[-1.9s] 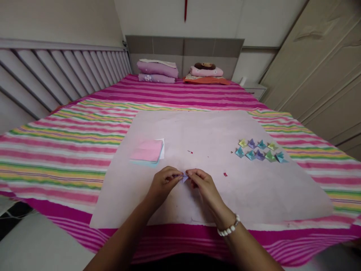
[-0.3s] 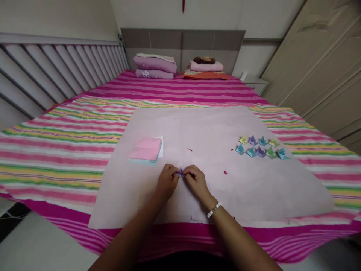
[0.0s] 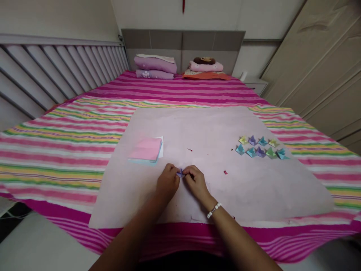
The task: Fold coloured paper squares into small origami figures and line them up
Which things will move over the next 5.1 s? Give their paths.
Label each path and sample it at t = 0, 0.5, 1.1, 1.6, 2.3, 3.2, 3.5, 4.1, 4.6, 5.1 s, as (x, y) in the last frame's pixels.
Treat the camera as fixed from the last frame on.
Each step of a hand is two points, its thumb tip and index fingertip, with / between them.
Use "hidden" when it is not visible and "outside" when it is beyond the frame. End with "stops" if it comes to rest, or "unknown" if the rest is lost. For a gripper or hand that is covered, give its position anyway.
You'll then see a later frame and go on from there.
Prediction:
left hand: (175, 175)/(181, 172) (179, 174)/(181, 171) (176, 174)/(179, 169) (176, 172)/(179, 171) (177, 173)/(180, 172) (177, 172)/(181, 172) (176, 173)/(182, 172) (176, 171)/(181, 171) (179, 170)/(184, 168) (180, 168)/(184, 170)

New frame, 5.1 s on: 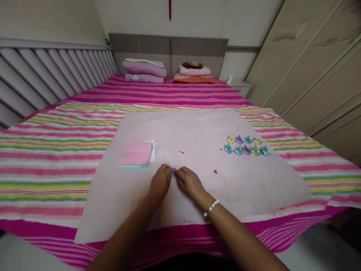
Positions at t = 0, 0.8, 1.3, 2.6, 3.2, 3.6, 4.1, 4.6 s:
small purple origami figure: (174, 172) (199, 156) (220, 137) stops
left hand: (172, 171)/(176, 173) (167, 176)/(168, 172) (164, 181)/(166, 177) (155, 184)/(156, 182) (149, 163)/(142, 153) (150, 166)/(142, 153) (146, 163)/(142, 154) (143, 162)/(142, 154)
right hand: (180, 176)/(175, 177) (206, 160)/(201, 159) (226, 141)/(221, 141) (199, 182)/(203, 194) (162, 171)/(159, 172) (158, 163)/(150, 161) (155, 162)/(148, 160) (154, 164)/(147, 160)

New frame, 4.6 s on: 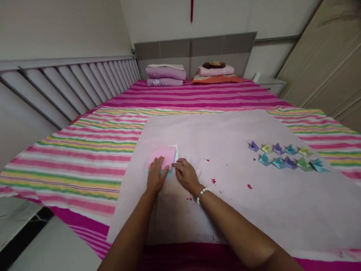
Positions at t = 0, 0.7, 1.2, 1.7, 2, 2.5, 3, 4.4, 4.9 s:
pink paper square: (162, 157) (162, 157) (163, 157) (162, 157) (162, 157) (161, 156) (183, 171) (215, 205) (218, 194)
left hand: (167, 166)/(164, 158) (165, 166)/(164, 158) (160, 165)/(164, 158) (166, 165)/(164, 158) (163, 170)/(164, 158) (152, 161)/(155, 171) (181, 185)/(188, 173) (188, 205)/(183, 179) (193, 201)/(192, 205)
right hand: (178, 169)/(170, 164) (179, 169)/(171, 162) (179, 170)/(171, 163) (179, 170)/(170, 162) (178, 170)/(170, 162) (177, 167)/(174, 157) (203, 174)/(197, 171) (225, 205)/(223, 198) (226, 196)/(226, 198)

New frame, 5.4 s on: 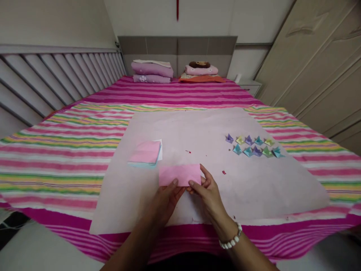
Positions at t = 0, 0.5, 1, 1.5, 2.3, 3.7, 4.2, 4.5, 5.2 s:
pink paper square: (180, 175) (173, 171) (178, 177) (179, 174) (186, 186) (187, 185) (186, 182) (188, 185) (187, 185)
left hand: (178, 178)/(181, 178) (176, 172)/(176, 171) (181, 181)/(185, 178) (184, 181)/(186, 180) (185, 186)/(182, 193) (181, 180)/(180, 182) (177, 182)/(178, 184) (179, 184)/(178, 192) (180, 184)/(177, 192)
right hand: (189, 179)/(199, 164) (185, 192)/(201, 160) (190, 193)/(186, 188) (187, 183)/(191, 174) (189, 177)/(186, 176) (185, 188)/(187, 180) (185, 183)/(190, 182) (192, 174)/(192, 184) (189, 178)/(191, 185)

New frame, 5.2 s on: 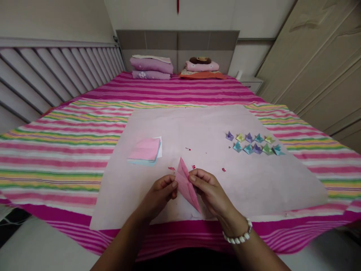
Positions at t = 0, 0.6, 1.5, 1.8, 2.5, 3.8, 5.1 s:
pink paper square: (186, 182) (187, 178) (183, 180) (184, 181) (179, 180) (180, 171) (185, 172)
left hand: (179, 181)/(176, 189) (182, 176)/(183, 174) (177, 183)/(183, 175) (175, 184)/(183, 177) (179, 181)/(181, 169) (179, 176)/(180, 177) (178, 180)/(172, 172)
right hand: (188, 176)/(190, 182) (184, 177)/(186, 178) (188, 181)/(183, 177) (187, 181)/(184, 179) (186, 183)/(176, 176) (182, 184)/(185, 185) (181, 184)/(183, 185)

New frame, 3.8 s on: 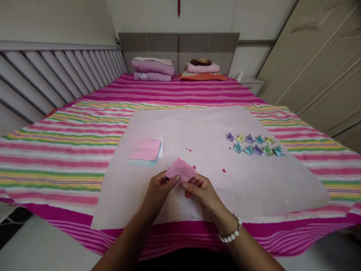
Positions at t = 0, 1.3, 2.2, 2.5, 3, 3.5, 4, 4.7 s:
pink paper square: (180, 171) (185, 172) (184, 172) (185, 173) (185, 175) (185, 180) stops
left hand: (180, 176)/(181, 177) (179, 180)/(172, 172) (178, 181)/(179, 178) (174, 181)/(179, 180) (177, 182)/(181, 180) (176, 185)/(182, 185) (175, 182)/(182, 179) (180, 182)/(180, 179)
right hand: (182, 184)/(186, 186) (182, 185)/(184, 186) (183, 185)/(185, 170) (189, 185)/(193, 164) (189, 183)/(191, 176) (191, 183)/(187, 185) (194, 183)/(185, 184) (192, 177)/(189, 178)

